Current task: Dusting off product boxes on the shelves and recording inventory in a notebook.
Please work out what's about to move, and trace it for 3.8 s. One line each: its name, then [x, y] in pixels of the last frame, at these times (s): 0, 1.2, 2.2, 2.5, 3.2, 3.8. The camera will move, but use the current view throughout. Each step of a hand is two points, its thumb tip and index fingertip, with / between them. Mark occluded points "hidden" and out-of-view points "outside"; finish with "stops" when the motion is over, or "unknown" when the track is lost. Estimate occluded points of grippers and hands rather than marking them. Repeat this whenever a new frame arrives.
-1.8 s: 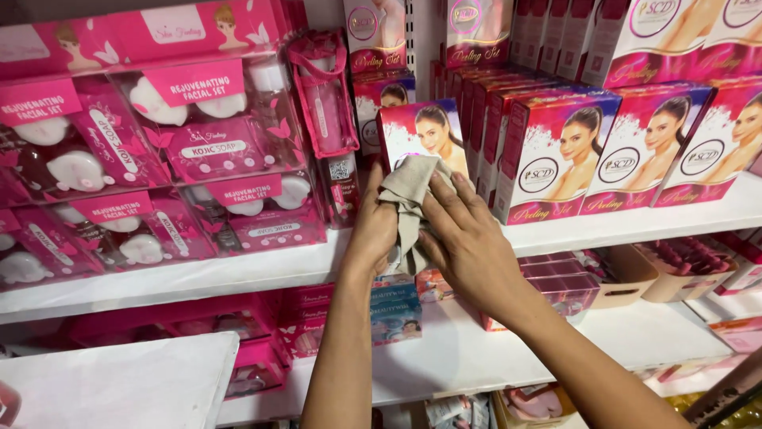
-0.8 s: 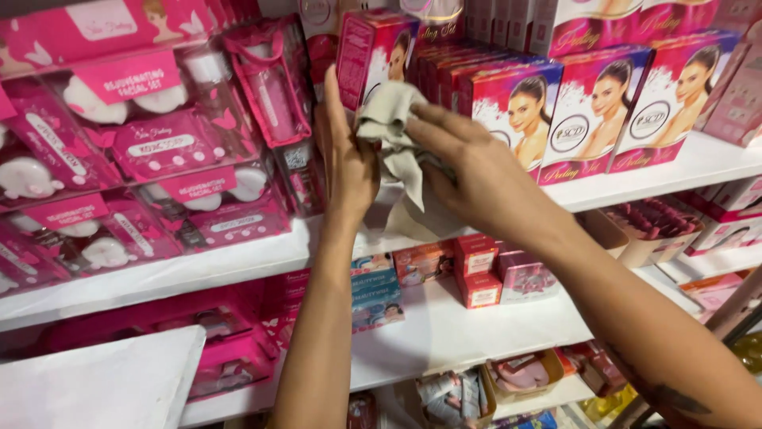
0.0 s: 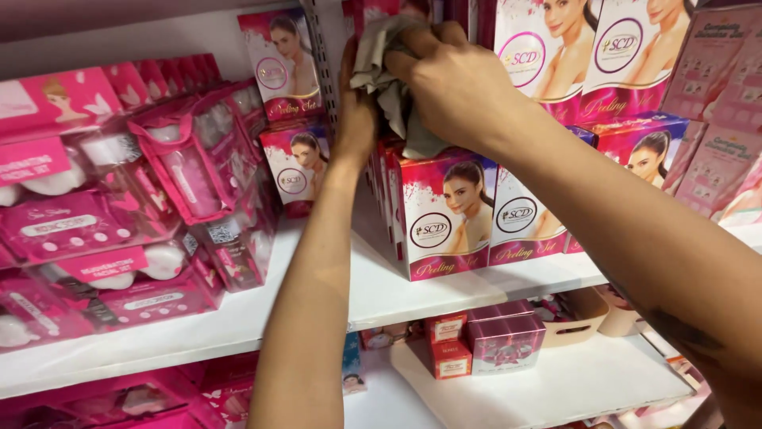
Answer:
grey-beige dusting cloth: [387, 77] [392, 97] [410, 111] [395, 141] [357, 218] [343, 278]
pink SCD Peeling Set box: [383, 30] [401, 57] hidden hidden [410, 105] hidden
pink SCD Peeling Set box: [298, 167] [298, 167] [298, 167] [327, 174] [344, 165] [334, 177]
left hand: [365, 77]/[352, 38] [391, 122]/[369, 101] [335, 143]/[298, 100] [353, 189]/[302, 143] [356, 182]/[312, 177] [326, 181]/[293, 166]
right hand: [424, 92]/[393, 64] [401, 124]/[396, 86] [400, 104]/[393, 83] unknown

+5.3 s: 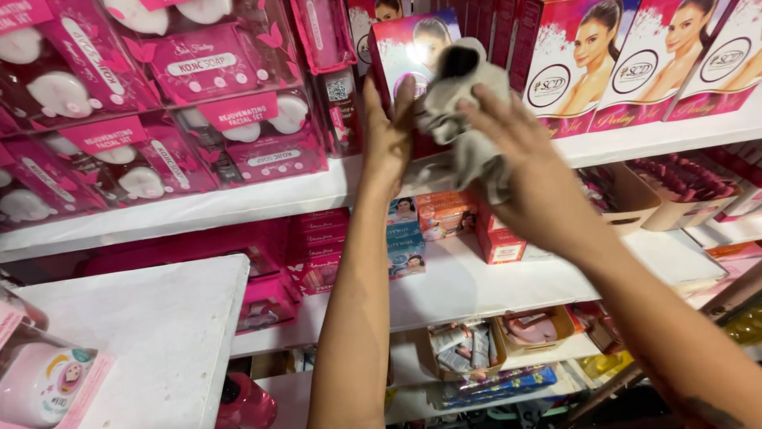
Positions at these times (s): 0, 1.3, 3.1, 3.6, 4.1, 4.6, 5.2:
grey-beige dusting cloth: [467, 119] outside hidden [430, 28] [443, 46] [458, 4] [425, 133]
pink SCD Peeling Set box: [417, 77] outside hidden outside stops
pink SCD Peeling Set box: hidden hidden [420, 28] [404, 22] [416, 21] [420, 4] [417, 77]
left hand: [407, 92]/[377, 65] outside [420, 35]/[371, 2] [418, 30]/[388, 28] [412, 61]/[378, 49] [429, 40]/[403, 41] [381, 68]/[366, 69]
right hand: [469, 186]/[463, 113] [618, 36]/outside unknown

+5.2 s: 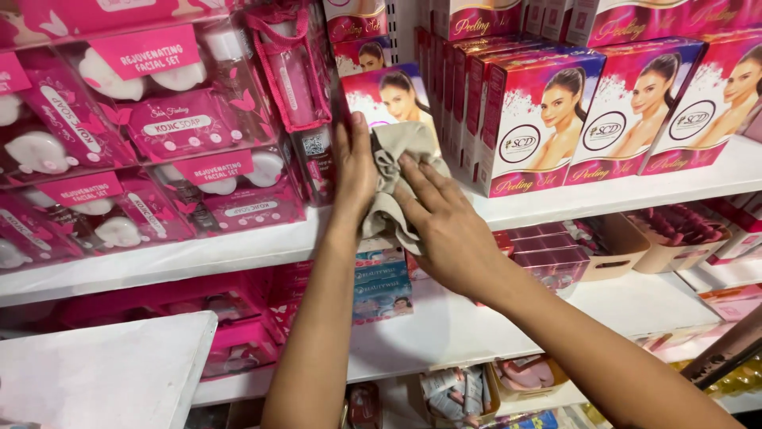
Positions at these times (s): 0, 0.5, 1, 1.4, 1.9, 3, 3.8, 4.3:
grey-beige dusting cloth: [395, 185] [383, 91] [403, 115] [396, 97] [442, 147] outside outside outside
pink SCD Peeling Set box: [391, 125] [401, 139] [393, 128] [403, 136] [401, 103] outside outside outside
left hand: [356, 114]/[345, 111] [370, 120]/[370, 108] [361, 109]/[354, 111] [356, 110]/[361, 104] [369, 98]/[375, 99] outside outside [389, 48]/[371, 27]
right hand: [403, 229]/[396, 180] [391, 127]/[392, 61] [412, 162]/[395, 110] [388, 128]/[404, 67] [468, 200]/[451, 131] [576, 8]/outside outside [404, 27]/outside

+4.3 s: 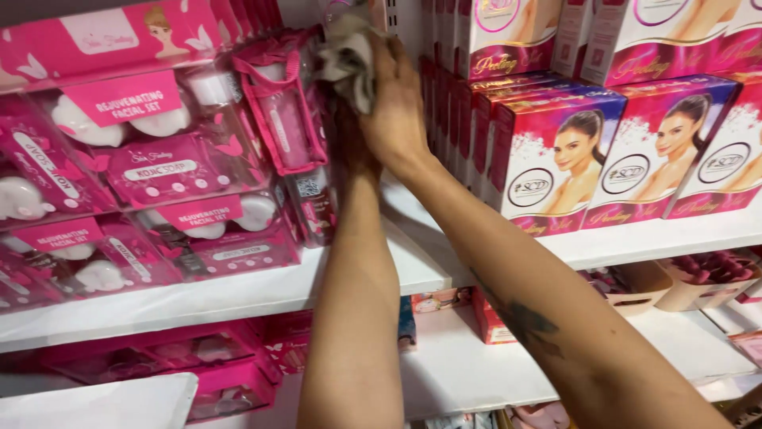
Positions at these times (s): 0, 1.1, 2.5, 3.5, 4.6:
grey-beige dusting cloth: [350, 57] hidden [404, 71] [370, 203] [439, 241]
pink SCD Peeling Set box: [343, 38] [343, 38] [374, 70] [375, 166] [381, 122]
left hand: [362, 101]/[345, 81] [374, 86]/[327, 60] [381, 89]/[350, 94] [330, 177]/[341, 163] [343, 131]/[334, 109]
right hand: [366, 94]/[378, 32] [368, 142]/[382, 117] [406, 80]/[415, 53] [374, 244]/[363, 199] [473, 274]/[459, 221]

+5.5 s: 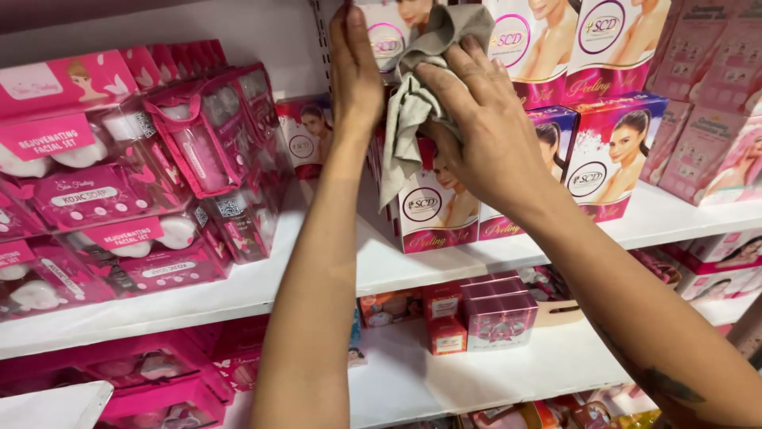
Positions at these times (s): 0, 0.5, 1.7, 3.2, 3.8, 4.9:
grey-beige dusting cloth: [423, 95] [414, 98] [323, 157] [306, 123] [269, 176] [310, 230]
pink SCD Peeling Set box: [399, 42] [415, 42] [328, 68] stops
pink SCD Peeling Set box: [306, 136] [306, 136] [324, 127] [313, 110] [319, 196] [297, 171]
left hand: [352, 18]/[355, 4] [357, 30]/[357, 22] [334, 148]/[331, 151] [317, 116]/[316, 114] [281, 193]/[299, 189] [268, 187]/[277, 179]
right hand: [433, 125]/[421, 66] [424, 111]/[428, 69] [336, 189]/[335, 155] [318, 129]/[332, 105] [282, 187]/[270, 143] [333, 298]/[315, 261]

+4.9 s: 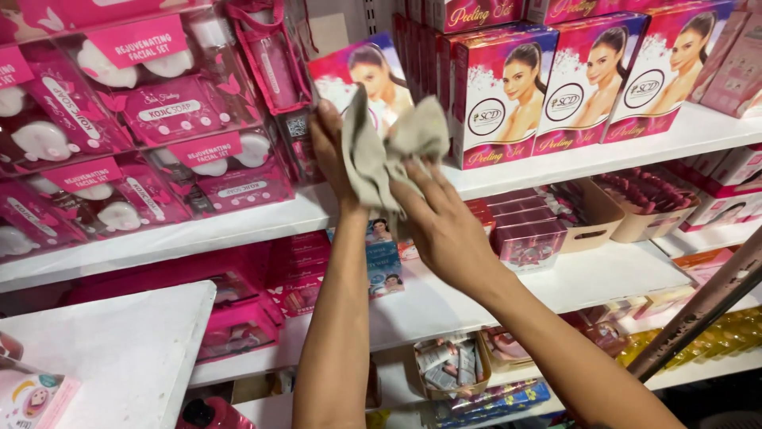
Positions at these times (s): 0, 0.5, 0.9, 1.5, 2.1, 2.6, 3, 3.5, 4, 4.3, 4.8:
grey-beige dusting cloth: [391, 149] [544, 109] [589, 70] [555, 46] [559, 41] [462, 181] outside outside outside stops
pink SCD Peeling Set box: [361, 95] outside outside outside outside hidden hidden hidden hidden hidden hidden
left hand: [335, 111]/[337, 107] outside outside outside outside [433, 200]/[332, 153] unknown
right hand: [414, 218]/[398, 179] [548, 144]/[570, 78] [589, 94]/[624, 28] [575, 71]/outside [556, 79]/[559, 7] [462, 183]/[454, 122] outside outside outside outside outside

